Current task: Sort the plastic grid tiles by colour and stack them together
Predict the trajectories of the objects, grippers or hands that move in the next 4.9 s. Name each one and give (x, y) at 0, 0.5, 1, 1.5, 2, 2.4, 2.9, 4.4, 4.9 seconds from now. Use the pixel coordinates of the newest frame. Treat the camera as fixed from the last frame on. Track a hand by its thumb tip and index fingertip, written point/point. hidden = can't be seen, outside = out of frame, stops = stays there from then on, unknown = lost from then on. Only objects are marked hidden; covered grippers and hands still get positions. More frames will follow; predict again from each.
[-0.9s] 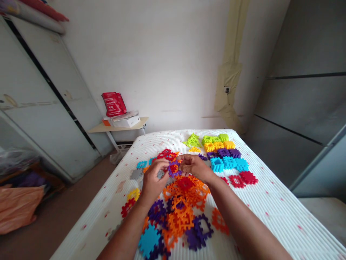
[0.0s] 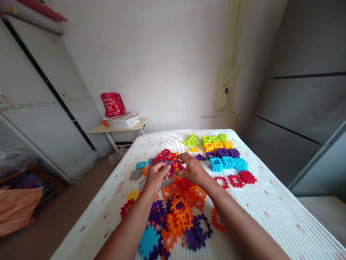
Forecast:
purple square frame tile: (174, 168) (177, 167) (186, 165) (195, 159) (206, 151) (209, 153) (210, 154) hidden hidden
left hand: (171, 166)/(169, 169) (174, 166)/(172, 169) (181, 171)/(181, 159) (189, 165)/(190, 155) (206, 156)/(203, 149) (208, 157)/(205, 153) (209, 157)/(205, 154) unknown
right hand: (178, 172)/(175, 159) (183, 166)/(179, 161) (191, 161)/(189, 158) (201, 155)/(199, 152) (243, 140)/(240, 139) (242, 140)/(238, 139) (241, 139)/(237, 139) (237, 138)/(235, 137) (233, 139)/(233, 137)

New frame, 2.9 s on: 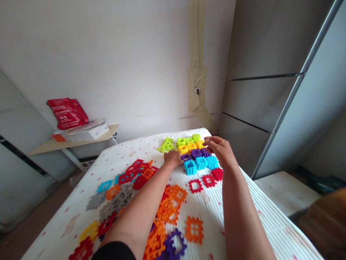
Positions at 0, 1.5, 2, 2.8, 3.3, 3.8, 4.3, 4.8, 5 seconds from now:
purple square frame tile: hidden (105, 229) (105, 229) (112, 225) (111, 216) (142, 189) (150, 186) (158, 188) (161, 188)
right hand: (206, 141)/(204, 140) (201, 140)/(201, 139) (197, 143)/(199, 140) (198, 143)/(199, 140) (195, 143)/(195, 141) (156, 173)/(158, 177) (159, 184)/(160, 186) (161, 184)/(167, 184) (162, 181)/(170, 182)

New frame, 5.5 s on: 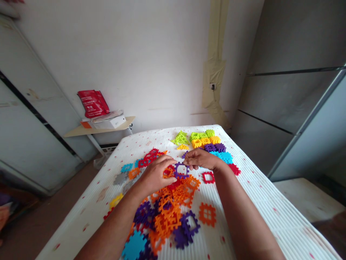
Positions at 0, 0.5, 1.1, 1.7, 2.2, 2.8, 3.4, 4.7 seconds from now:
purple square frame tile: (182, 170) (184, 158) (198, 148) (198, 149) (199, 149) hidden hidden hidden
purple square grid tile: (143, 214) (143, 214) (143, 214) (143, 214) (143, 214) (143, 214) (143, 214) (160, 170)
left hand: (172, 177)/(178, 164) (178, 165)/(180, 155) (197, 152)/(193, 147) (197, 154)/(194, 151) (197, 154)/(194, 151) (160, 169)/(164, 168) (132, 220)/(139, 210) (155, 174)/(155, 176)
right hand: (183, 164)/(190, 168) (212, 139)/(212, 144) (229, 133)/(227, 137) (228, 134)/(225, 137) (228, 135)/(225, 137) (222, 135)/(222, 138) (215, 138)/(216, 140) (179, 161)/(177, 154)

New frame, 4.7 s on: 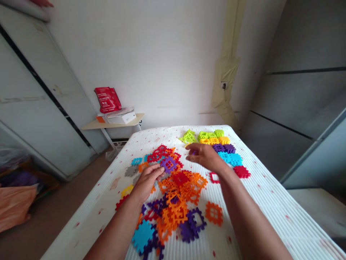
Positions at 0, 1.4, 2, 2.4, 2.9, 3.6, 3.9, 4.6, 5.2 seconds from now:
purple square grid tile: (169, 165) (176, 185) (161, 164) (161, 164) (161, 163) (220, 139) (218, 147) (217, 147) hidden
left hand: (164, 169)/(164, 171) (175, 188)/(180, 185) (159, 168)/(156, 167) (161, 169)/(159, 168) (162, 169)/(160, 167) (158, 167)/(156, 164) (159, 167)/(158, 164) (159, 168)/(158, 165) (148, 186)/(149, 185)
right hand: (188, 158)/(186, 151) (189, 162)/(186, 161) (166, 170)/(170, 165) (164, 171)/(170, 164) (165, 170)/(171, 164) (217, 142)/(224, 144) (219, 149)/(226, 149) (217, 149)/(225, 148) (220, 137)/(225, 140)

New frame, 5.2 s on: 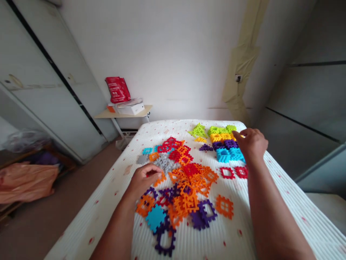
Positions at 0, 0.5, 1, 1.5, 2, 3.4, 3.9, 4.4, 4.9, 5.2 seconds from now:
purple triangular tile: (170, 193) (168, 191) (168, 164) (178, 149) (187, 155) (205, 146) stops
left hand: (161, 174)/(162, 174) (164, 194)/(170, 192) (167, 171)/(166, 159) (178, 154)/(173, 143) (180, 158)/(179, 153) (200, 148)/(199, 148) (200, 148)/(199, 148) (191, 148)/(192, 146) outside/(177, 220) (168, 233)/(174, 204)
right hand: (235, 132)/(241, 135) (239, 127)/(242, 132) (232, 130)/(232, 134) (196, 147)/(194, 150) (188, 151)/(188, 153) (250, 125)/(247, 132) (251, 125)/(247, 131) (250, 126)/(247, 129) (195, 163)/(190, 152) (201, 237)/(180, 199)

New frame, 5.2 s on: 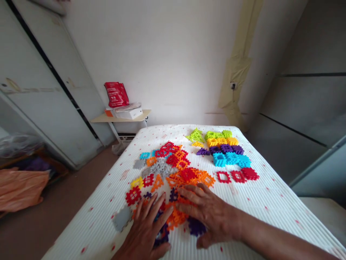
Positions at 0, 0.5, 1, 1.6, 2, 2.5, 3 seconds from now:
pile of mixed-colour tiles: (171, 188) (170, 179) (169, 178) (168, 179) (168, 178) (165, 179) (164, 178)
orange window tile: hidden hidden hidden (213, 197) (198, 196) hidden hidden
left hand: (165, 240)/(171, 209) (172, 203)/(175, 185) (158, 192)/(159, 177) (118, 196)/(117, 188) (136, 196)/(134, 186) (124, 198)/(125, 189) (123, 197)/(125, 190)
right hand: (198, 243)/(177, 204) (189, 220)/(181, 198) (177, 171)/(177, 166) (217, 203)/(215, 189) (201, 204)/(198, 193) (188, 190)/(186, 178) (183, 190)/(181, 189)

